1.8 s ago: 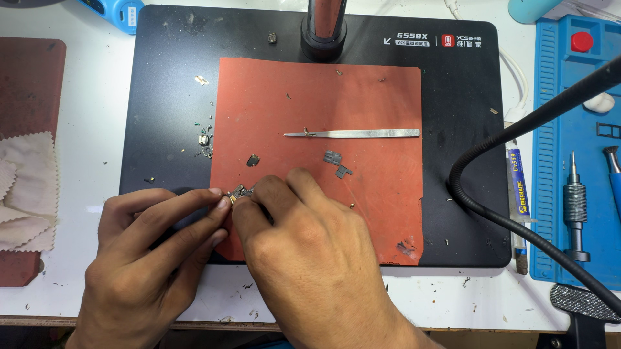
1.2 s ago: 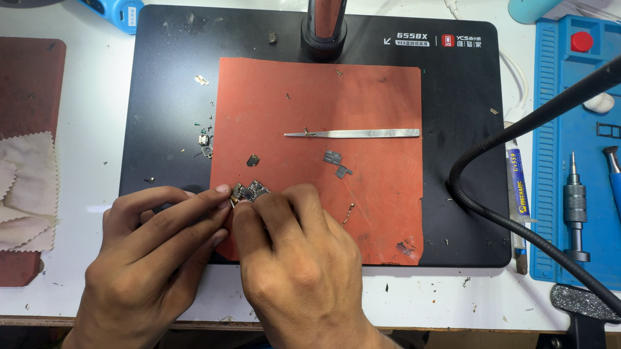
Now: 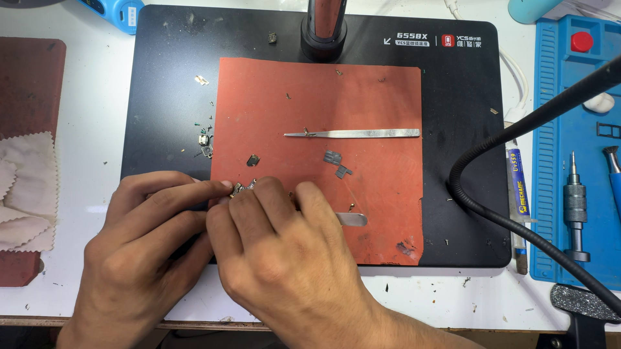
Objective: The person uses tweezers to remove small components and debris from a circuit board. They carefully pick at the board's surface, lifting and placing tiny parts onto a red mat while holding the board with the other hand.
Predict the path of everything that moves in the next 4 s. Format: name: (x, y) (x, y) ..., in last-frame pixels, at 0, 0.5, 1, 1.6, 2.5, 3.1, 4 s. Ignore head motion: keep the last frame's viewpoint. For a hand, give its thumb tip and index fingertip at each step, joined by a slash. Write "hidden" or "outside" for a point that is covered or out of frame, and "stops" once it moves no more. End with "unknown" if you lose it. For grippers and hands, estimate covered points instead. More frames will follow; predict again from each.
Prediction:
phone circuit board: (241, 189) (243, 188) (240, 192) (230, 209) (218, 216) (225, 239) (222, 234)
curved metal tweezers: (344, 219) (297, 214) (347, 215) (354, 238) (274, 272) (228, 257) (320, 260)
left hand: (215, 231)/(211, 218) (215, 236)/(217, 213) (222, 231)/(224, 206) (216, 232)/(203, 210) (187, 231)/(156, 229) (190, 245)/(172, 243) (181, 245)/(157, 247)
right hand: (238, 214)/(240, 216) (226, 214)/(240, 216) (240, 218)/(243, 213) (245, 244)/(242, 225) (289, 279)/(310, 249) (245, 269)/(243, 249) (252, 250)/(247, 229)

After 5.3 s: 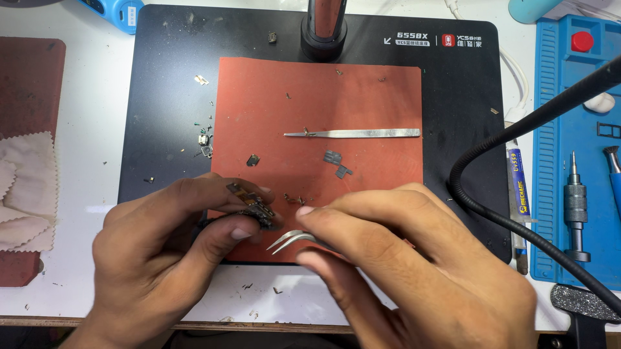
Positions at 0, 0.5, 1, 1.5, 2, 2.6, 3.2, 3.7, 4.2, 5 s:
phone circuit board: (254, 207) (246, 267) (238, 274) (227, 226) (200, 222) (260, 224) (268, 223) (270, 222) (268, 224) (263, 224)
curved metal tweezers: (309, 238) (361, 276) (359, 278) (287, 242) (288, 231) (285, 229) (290, 240) (294, 248) (281, 247) (275, 250)
left hand: (247, 222)/(247, 192) (224, 284)/(236, 245) (209, 288)/(220, 255) (236, 237)/(240, 205) (245, 228)/(257, 210) (247, 224)/(260, 211) (249, 237)/(259, 218) (248, 247)/(258, 226) (252, 233)/(256, 221) (241, 229)/(251, 214)
right hand: (302, 252)/(306, 208) (333, 321)/(295, 263) (314, 317)/(285, 261) (295, 263)/(277, 226) (302, 248)/(283, 219) (305, 246)/(278, 221) (292, 250)/(279, 240) (291, 258)/(287, 246) (286, 257)/(281, 240) (282, 245)/(283, 238)

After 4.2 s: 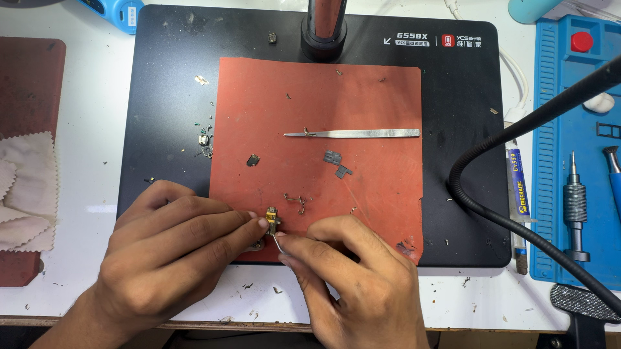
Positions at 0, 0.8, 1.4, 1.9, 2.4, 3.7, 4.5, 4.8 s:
phone circuit board: (269, 225) (264, 225) (261, 226) (265, 225) (265, 225) (259, 228) stops
curved metal tweezers: (282, 248) (276, 251) (289, 254) (284, 242) (287, 242) (295, 230) (293, 241) (266, 242)
left hand: (254, 235)/(258, 223) (242, 230)/(253, 216) (242, 230)/(248, 214) (244, 231)/(251, 220) (250, 233)/(254, 224) (240, 226)/(249, 220) (238, 227)/(249, 214) (232, 221)/(247, 214)
right hand: (288, 258)/(283, 241) (283, 246)/(284, 240) (284, 268)/(294, 246) (282, 257)/(280, 240) (281, 259)/(280, 246) (288, 233)/(300, 220) (272, 255)/(274, 239) (268, 258)/(276, 242)

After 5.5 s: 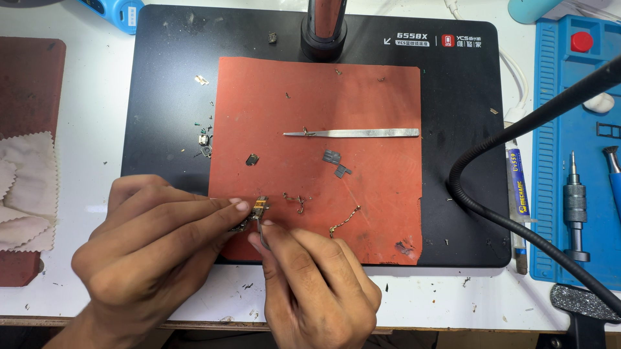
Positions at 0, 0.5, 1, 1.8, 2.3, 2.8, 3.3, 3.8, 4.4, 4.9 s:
phone circuit board: (248, 219) (244, 210) (261, 221) (265, 222) (248, 245) (244, 253) (245, 252) (217, 213) (202, 164) (240, 154)
curved metal tweezers: (264, 239) (263, 231) (316, 211) (294, 235) (287, 238) (273, 255) (275, 249) (287, 217) (282, 193) (308, 224)
left hand: (233, 222)/(237, 201) (217, 232)/(224, 206) (234, 234)/(247, 218) (245, 247)/(252, 224) (243, 238)/(241, 227) (235, 237)/(224, 236) (228, 262)/(210, 265) (243, 266)/(170, 170) (212, 173)/(215, 149) (250, 171)/(255, 147)
right hand: (257, 237)/(270, 222) (254, 237)/(265, 218) (294, 204)/(302, 186) (282, 245)/(280, 225) (294, 260)/(277, 202) (282, 274)/(282, 247) (307, 267)/(302, 244) (305, 212)/(305, 212) (299, 194)/(299, 196) (321, 224)/(314, 252)

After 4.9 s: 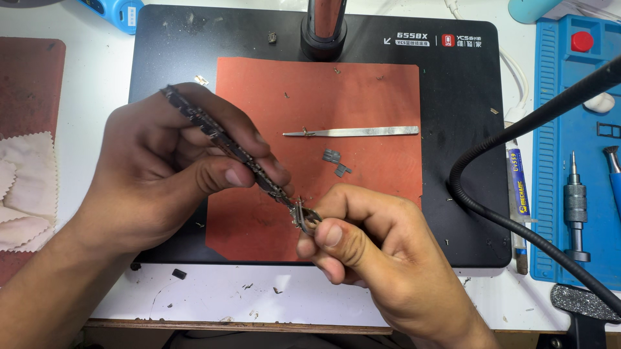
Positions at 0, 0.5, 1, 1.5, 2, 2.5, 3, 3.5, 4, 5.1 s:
phone circuit board: (238, 152) (277, 134) (234, 108) (240, 111) (242, 112) (242, 115) (243, 116) (238, 126) (240, 130) (245, 128)
curved metal tweezers: (307, 223) (346, 219) (362, 216) (398, 208) (368, 209) (369, 211) (338, 198) (324, 180) (323, 179) (318, 182)
small metal component: hidden hidden (358, 207) (363, 180) (340, 196) stops
left hand: (247, 169)/(252, 145) (294, 210)/(301, 144) (263, 147)/(259, 116) (263, 146)/(265, 126) (267, 145)/(272, 124) (274, 150)/(273, 131) (270, 150)/(272, 133) (271, 164)/(267, 123) (276, 172)/(269, 128) (278, 167)/(275, 133)
right hand: (320, 223)/(313, 251) (361, 215)/(345, 251) (368, 232)/(376, 257) (372, 202)/(377, 185) (360, 219)/(354, 187) (346, 216)/(356, 182) (322, 198)/(341, 166) (332, 189)/(342, 172) (335, 194)/(341, 172) (325, 188)/(332, 171)

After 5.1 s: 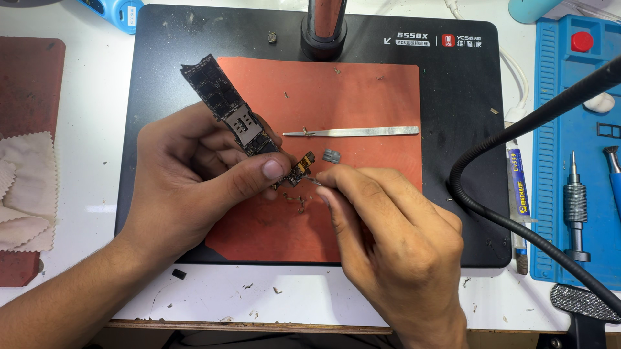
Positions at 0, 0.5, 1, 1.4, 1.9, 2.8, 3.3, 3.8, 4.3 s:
phone circuit board: (244, 128) (240, 125) (241, 119) (249, 121) (260, 133) (267, 140) (267, 142) (268, 145) (263, 152)
curved metal tweezers: (317, 181) (331, 192) (334, 202) (336, 210) (339, 220) (321, 167) (333, 171) (319, 153) (371, 182)
left hand: (277, 167)/(275, 132) (271, 155)/(268, 131) (248, 136)/(273, 134) (231, 128)/(275, 137) (244, 147)/(283, 143) (247, 151)/(293, 138) (249, 154)/(294, 145) (247, 152)/(293, 151) (262, 178)/(276, 126)
right hand: (324, 188)/(331, 171) (344, 193)/(352, 177) (352, 264)/(355, 247) (356, 289)/(355, 273) (346, 240)/(343, 216) (297, 166)/(303, 140) (301, 164)/(312, 139) (318, 155)/(323, 134) (328, 159)/(348, 127)

